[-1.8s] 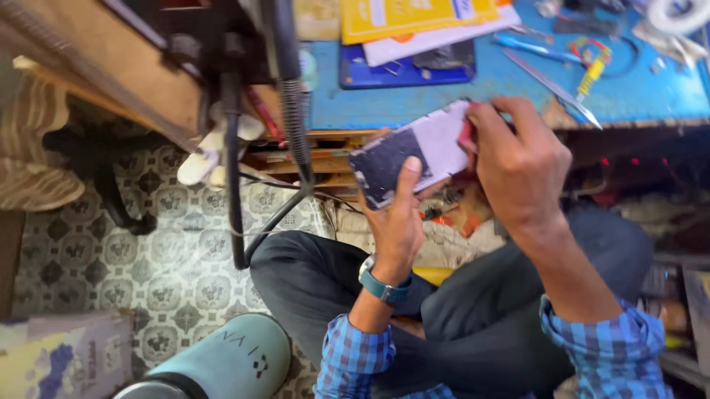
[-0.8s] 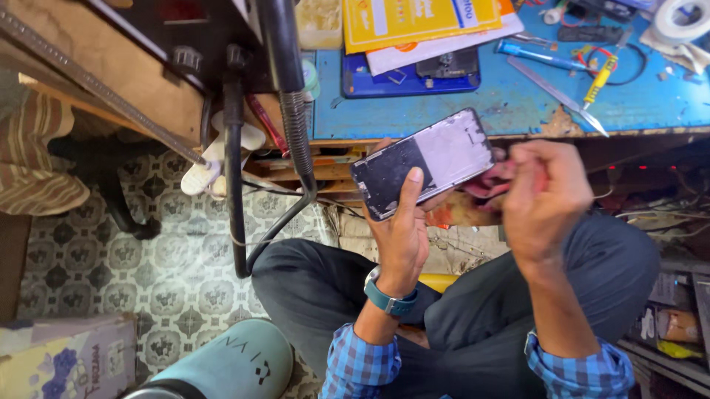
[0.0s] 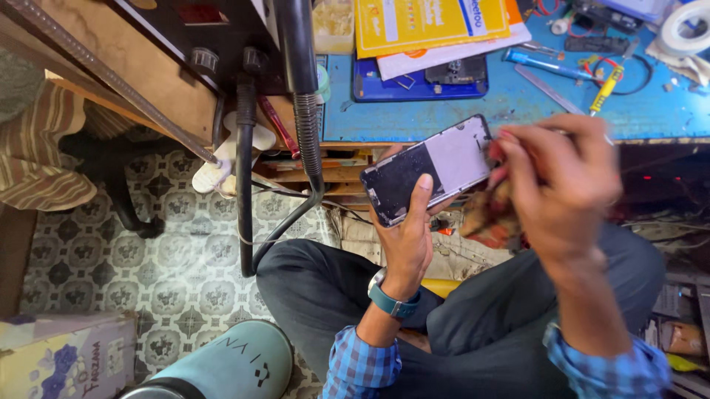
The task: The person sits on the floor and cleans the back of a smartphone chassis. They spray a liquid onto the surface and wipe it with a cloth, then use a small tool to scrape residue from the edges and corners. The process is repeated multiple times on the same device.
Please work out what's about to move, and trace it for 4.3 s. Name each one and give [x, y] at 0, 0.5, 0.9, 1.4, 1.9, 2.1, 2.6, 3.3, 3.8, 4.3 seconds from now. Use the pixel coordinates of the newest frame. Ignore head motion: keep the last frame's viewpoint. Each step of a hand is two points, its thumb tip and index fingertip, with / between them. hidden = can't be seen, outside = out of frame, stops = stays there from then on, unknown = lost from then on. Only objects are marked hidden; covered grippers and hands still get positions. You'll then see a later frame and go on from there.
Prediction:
black and silver smartphone chassis: [428, 170] [430, 176] [429, 171] [431, 173] [462, 204] [469, 217] [526, 223] [487, 181] [473, 168] [463, 164]
stained red cloth: [493, 205] [476, 214] [465, 220] [487, 230] [542, 211] [536, 245] [526, 285] [555, 259] [545, 197] [558, 156]
left hand: [428, 181]/[399, 147] [433, 184]/[405, 153] [428, 182]/[400, 148] [429, 182]/[400, 150] [457, 215]/[427, 159] [478, 235]/[429, 157] [473, 225]/[534, 185] [438, 152]/[518, 153] [431, 144]/[508, 165] [425, 146]/[491, 139]
right hand: [504, 140]/[512, 133] [447, 158]/[443, 155] [490, 152]/[494, 152] [499, 169]/[504, 161] [537, 181]/[560, 159] [530, 217]/[531, 200] [538, 245]/[532, 232] [590, 215]/[587, 195] [563, 166]/[560, 151] [570, 145]/[586, 144]

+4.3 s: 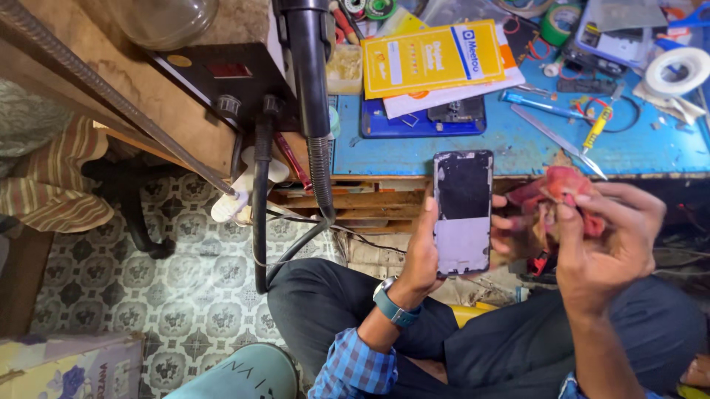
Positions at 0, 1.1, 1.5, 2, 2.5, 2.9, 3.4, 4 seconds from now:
black and silver smartphone chassis: [463, 213] [451, 216] [451, 215] [455, 215] [476, 225] [482, 227] [475, 223] [472, 220]
clear spray bottle: hidden [542, 203] [584, 264] [543, 296] [525, 239] [527, 231] [522, 239] [515, 249]
left hand: [427, 196]/[488, 190] [415, 197]/[478, 190] [414, 199]/[477, 194] [457, 222]/[462, 177] [473, 240]/[475, 190] [478, 244]/[481, 194] [473, 241]/[474, 190] [469, 237]/[467, 186]
right hand: [560, 201]/[575, 202] [546, 194]/[549, 190] [599, 275]/[629, 237] [538, 281]/[598, 216] [502, 232]/[546, 184] [501, 221]/[537, 186] [499, 225]/[531, 201] [495, 235]/[523, 217]

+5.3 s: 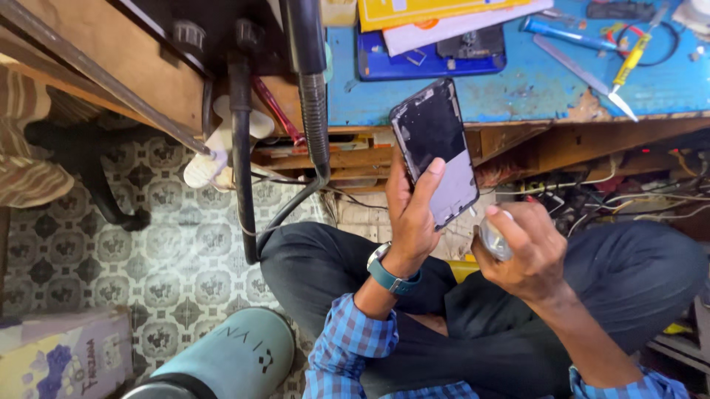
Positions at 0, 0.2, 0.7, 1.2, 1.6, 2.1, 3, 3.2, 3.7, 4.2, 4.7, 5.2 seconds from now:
black and silver smartphone chassis: [435, 153] [438, 154] [430, 150] [433, 146] [433, 152] [422, 160] [427, 158] [427, 158] [427, 158] [429, 157] [424, 154] [422, 147]
clear spray bottle: [498, 236] [505, 230] [541, 184] [543, 143] [531, 139] stops
metal scalpel: [586, 76] [586, 76] [586, 76] [586, 76] [586, 76] [566, 72] [480, 234] [489, 230] [492, 226] [488, 223] [469, 210] [461, 187]
left hand: [440, 165]/[424, 124] [442, 165]/[427, 125] [437, 166]/[428, 126] [433, 157]/[417, 119] [429, 155]/[411, 121] [415, 157]/[405, 126] [433, 158]/[407, 121] [433, 158]/[407, 122] [432, 158]/[406, 121] [434, 159]/[406, 120] [433, 156]/[410, 121] [429, 151]/[404, 112]
right hand: [479, 224]/[494, 207] [482, 218]/[502, 203] [542, 202]/[574, 159] [546, 140]/[538, 121] [570, 157]/[588, 156] [581, 98]/[601, 85] [472, 201]/[468, 184] [476, 195]/[473, 181] [479, 195]/[474, 182] [474, 189]/[468, 175] [461, 181]/[452, 156] [457, 167]/[447, 140]

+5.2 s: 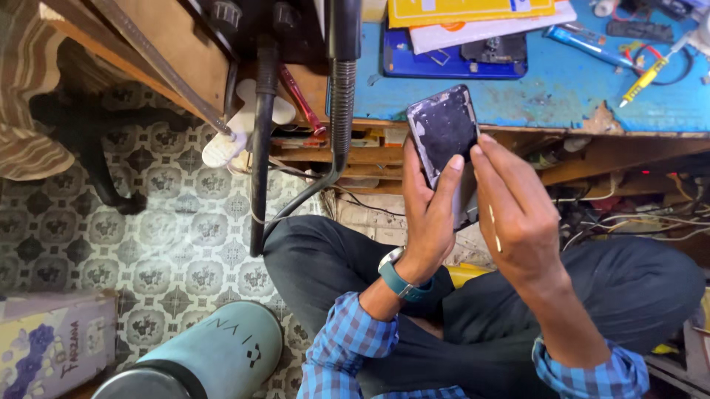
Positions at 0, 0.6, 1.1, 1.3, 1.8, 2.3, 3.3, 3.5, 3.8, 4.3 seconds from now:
metal scalpel: [489, 199] [484, 171] [485, 188] [493, 206] [495, 225] [494, 214] [483, 166] [490, 176] [483, 174] [502, 243]
right hand: [486, 179]/[481, 153] [478, 155]/[473, 127] [475, 158]/[470, 131] [481, 176]/[476, 151] [490, 194]/[485, 170] [489, 191]/[485, 168] [479, 146]/[472, 116] [481, 153]/[473, 124] [482, 162]/[474, 130] [500, 221]/[491, 196]

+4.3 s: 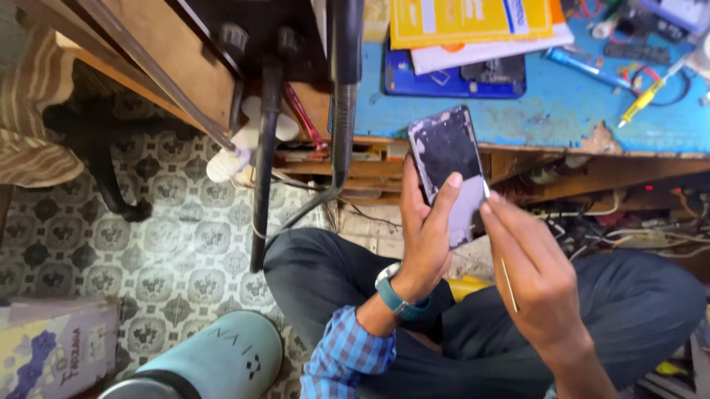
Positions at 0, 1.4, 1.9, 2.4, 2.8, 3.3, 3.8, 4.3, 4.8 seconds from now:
metal scalpel: [501, 255] [509, 290] [510, 278] [515, 278] [514, 278] [506, 260] [508, 256] [507, 258] [486, 202]
left hand: [458, 177]/[436, 138] [460, 182]/[435, 141] [461, 191]/[441, 153] [460, 185]/[437, 146] [460, 184]/[437, 143] stops
right hand: [498, 234]/[489, 210] [496, 253]/[496, 235] [504, 248]/[499, 232] [501, 246]/[503, 231] [500, 244]/[502, 230] [495, 222]/[494, 208] [498, 232]/[496, 213] [494, 230]/[490, 203] [477, 173]/[471, 146]

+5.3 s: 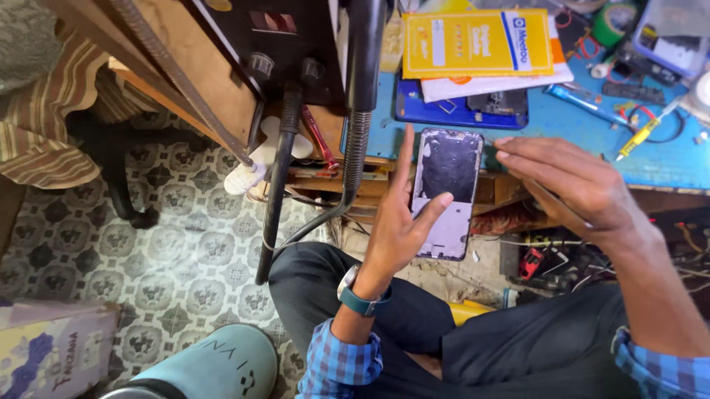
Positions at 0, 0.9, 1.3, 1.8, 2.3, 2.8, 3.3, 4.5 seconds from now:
metal scalpel: [546, 183] [562, 176] [557, 172] [555, 175] [547, 176] [589, 271] [575, 227] [545, 242]
left hand: [453, 197]/[412, 128] [455, 190]/[426, 128] [454, 190]/[424, 126] [451, 189]/[421, 126] [450, 189]/[423, 125] [449, 201]/[415, 149] [451, 218]/[430, 177] [458, 212]/[437, 170]
right hand: [522, 179]/[509, 157] [540, 174]/[513, 148] [533, 172]/[501, 148] [538, 170]/[500, 145] [527, 171]/[501, 147] [563, 220]/[567, 203] [556, 198]/[563, 178] [529, 210]/[535, 193]

